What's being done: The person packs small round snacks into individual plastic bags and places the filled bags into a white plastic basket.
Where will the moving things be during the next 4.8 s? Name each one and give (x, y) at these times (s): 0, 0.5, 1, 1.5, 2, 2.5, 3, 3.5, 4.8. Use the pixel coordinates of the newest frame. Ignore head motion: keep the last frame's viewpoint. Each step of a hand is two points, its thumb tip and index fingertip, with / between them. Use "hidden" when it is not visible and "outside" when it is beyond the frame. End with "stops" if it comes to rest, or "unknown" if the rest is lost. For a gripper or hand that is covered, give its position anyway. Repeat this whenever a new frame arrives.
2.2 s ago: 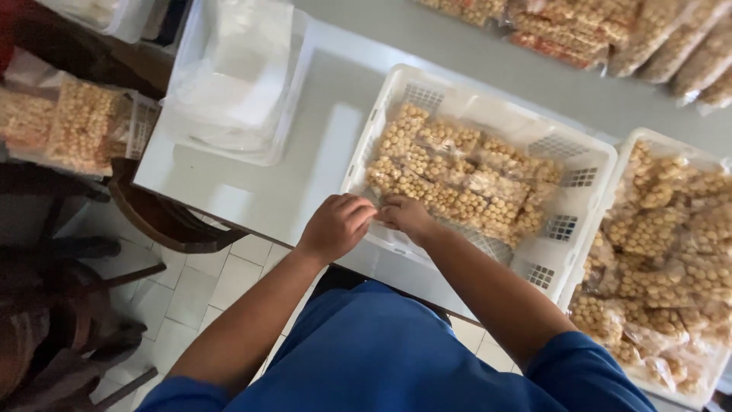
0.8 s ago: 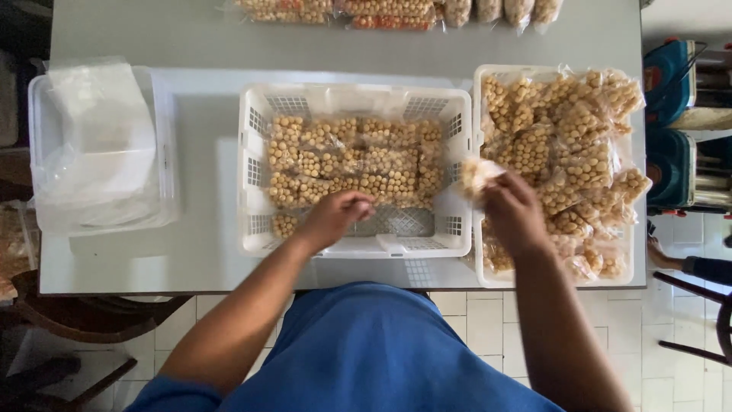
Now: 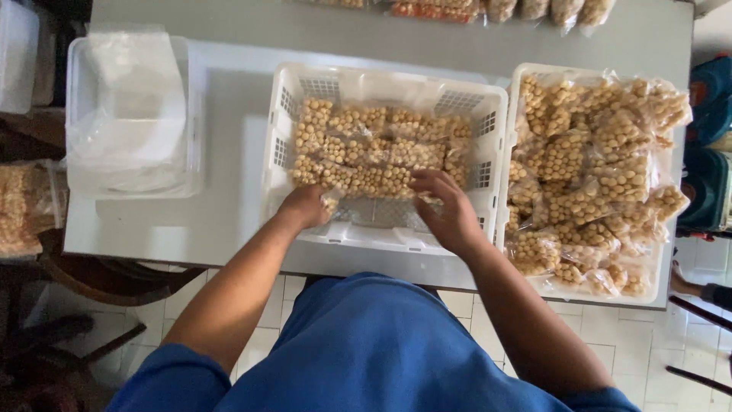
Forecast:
small clear bag of round snacks: hidden hidden hidden (517, 219) (495, 191) (394, 184) (347, 210) (347, 209) hidden
left hand: (331, 214)/(325, 199) (310, 212)/(305, 210) (304, 206)/(303, 214) (340, 219)/(336, 214) (432, 206)/(440, 202) (398, 206)/(386, 179) (337, 212)/(336, 208) (330, 205)/(328, 214) (378, 217)/(365, 207)
right hand: (413, 200)/(408, 184) (548, 225)/(546, 211) (510, 225)/(508, 217) (511, 223)/(510, 216) (496, 214)/(496, 197) (387, 196)/(395, 194) (448, 202)/(448, 189) (532, 257)/(554, 240) (541, 213)/(542, 204)

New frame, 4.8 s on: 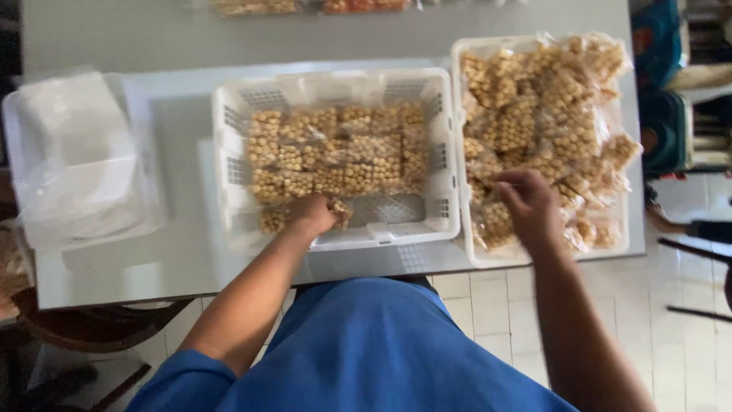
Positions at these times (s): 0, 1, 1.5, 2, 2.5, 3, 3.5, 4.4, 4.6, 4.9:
small clear bag of round snacks: hidden (403, 210) (365, 175) (381, 199) (369, 210) hidden hidden hidden hidden hidden
small clear bag of round snacks: hidden hidden hidden hidden hidden (489, 203) (416, 185) (386, 199) (388, 209) (389, 208)
left hand: (347, 217)/(334, 210) (362, 171)/(382, 187) (373, 195)/(363, 183) (380, 208)/(372, 194) (364, 209)/(358, 209) (408, 190)/(401, 207) (409, 198)/(409, 170) (379, 202)/(377, 196) (382, 212)/(381, 201) (380, 209)/(372, 205)
right hand: (499, 185)/(500, 175) (432, 207)/(422, 202) (397, 193)/(392, 185) (386, 199)/(388, 185) (493, 226)/(515, 213) (491, 203)/(489, 198) (445, 200)/(446, 196) (490, 198)/(490, 184) (520, 227)/(518, 210) (512, 244)/(505, 227)

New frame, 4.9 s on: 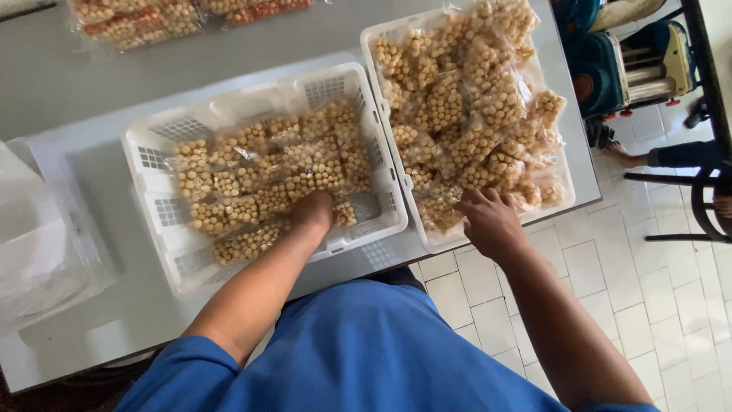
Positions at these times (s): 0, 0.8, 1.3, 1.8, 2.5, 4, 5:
small clear bag of round snacks: hidden (326, 204) (339, 196) (366, 211) (357, 212) stops
small clear bag of round snacks: hidden hidden hidden hidden (358, 170) (237, 246) hidden
left hand: (335, 218)/(328, 214) (322, 177)/(362, 193) (339, 211)/(334, 196) (356, 205)/(355, 202) (324, 213)/(343, 224) (214, 256)/(213, 243) (228, 239)/(242, 248)
right hand: (466, 227)/(456, 211) (333, 199)/(320, 181) (361, 189)/(355, 164) (479, 220)/(478, 200) (371, 185)/(364, 170) (246, 237)/(251, 231) (420, 152)/(423, 130)

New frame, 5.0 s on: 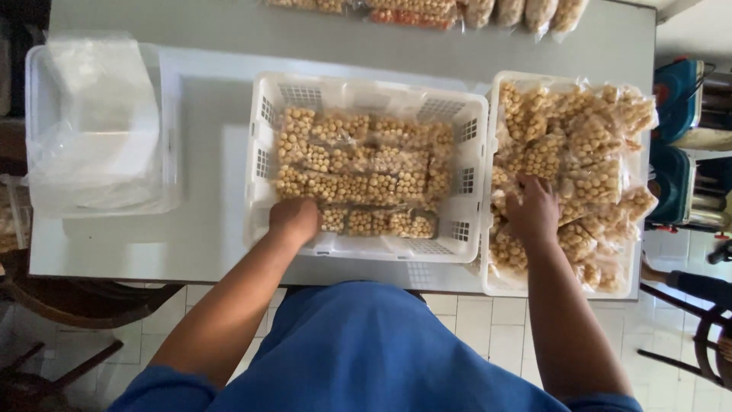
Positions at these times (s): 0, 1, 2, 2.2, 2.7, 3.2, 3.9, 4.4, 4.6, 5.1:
small clear bag of round snacks: hidden (382, 195) (318, 219) (319, 218) (310, 220) (311, 224) stops
small clear bag of round snacks: hidden hidden hidden hidden hidden (512, 194) (396, 227) (358, 227) (350, 209) (352, 229)
left hand: (311, 208)/(313, 221) (375, 201)/(376, 192) (314, 223)/(310, 215) (316, 219)/(315, 215) (291, 213)/(293, 220) (301, 214)/(295, 215) (391, 204)/(405, 231) (343, 224)/(346, 203) (341, 221)/(339, 200) (348, 211)/(348, 208)
right hand: (508, 195)/(518, 176) (411, 193)/(411, 184) (385, 198)/(387, 188) (450, 207)/(449, 198) (522, 219)/(529, 209) (510, 195)/(522, 195) (412, 225)/(412, 221) (405, 186)/(404, 185) (389, 195)/(378, 187) (355, 213)/(358, 216)

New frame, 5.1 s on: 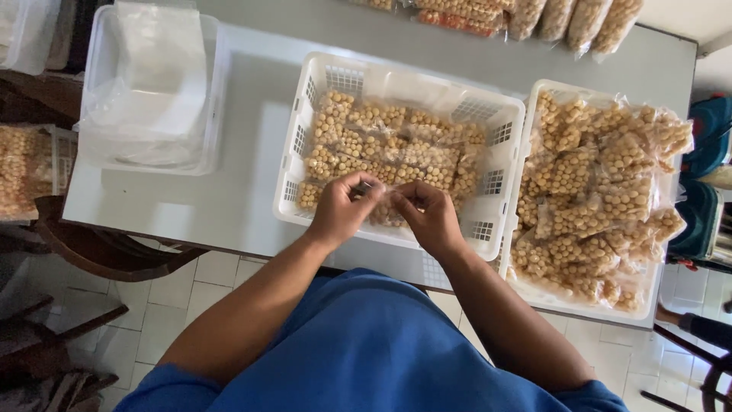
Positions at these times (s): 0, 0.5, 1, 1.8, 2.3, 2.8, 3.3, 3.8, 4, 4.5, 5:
small clear bag of round snacks: hidden hidden hidden (581, 216) (566, 203) (441, 200) (432, 205) (399, 213) (386, 211) (394, 212) hidden
left hand: (384, 190)/(383, 188) (351, 164)/(349, 164) (374, 211)/(368, 210) (368, 205)/(367, 196) (375, 201)/(374, 194) (450, 203)/(440, 199) (438, 230)/(425, 219) (377, 200)/(376, 191) (377, 209)/(380, 203) (394, 218)/(387, 219) (400, 210)/(394, 203)
right hand: (389, 194)/(391, 198) (387, 207)/(391, 207) (398, 209)/(390, 195) (573, 217)/(604, 206) (563, 204)/(582, 202) (445, 218)/(443, 196) (450, 197)/(442, 213) (408, 215)/(415, 214) (396, 216)/(398, 219) (478, 210)/(474, 204) (621, 205)/(680, 187)

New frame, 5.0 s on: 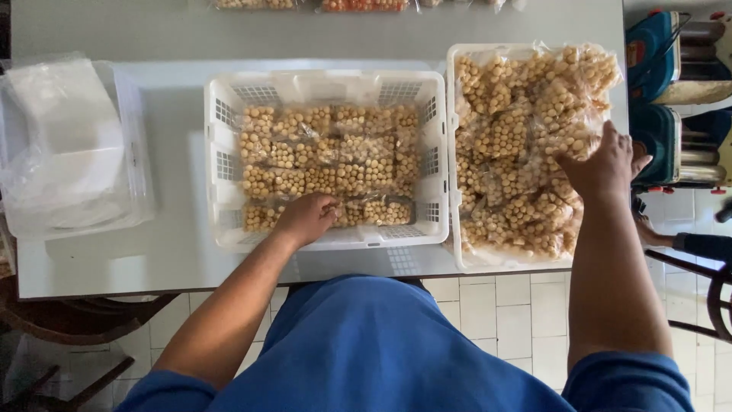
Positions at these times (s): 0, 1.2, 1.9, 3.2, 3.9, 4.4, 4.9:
small clear bag of round snacks: hidden (421, 162) (447, 167) (343, 199) (332, 208) (363, 188) (379, 212)
small clear bag of round snacks: hidden (455, 157) (530, 186) (393, 198) (374, 209) (440, 206) (471, 222)
left hand: (339, 210)/(336, 204) (421, 188)/(427, 165) (441, 183)/(457, 169) (352, 200)/(344, 190) (335, 204)/(330, 199) (374, 197)/(363, 199) (382, 222)/(376, 222)
right hand: (556, 153)/(610, 122) (451, 167)/(445, 143) (547, 198)/(544, 180) (388, 196)/(401, 194) (379, 224)/(376, 199) (433, 210)/(442, 195) (460, 221)/(472, 216)

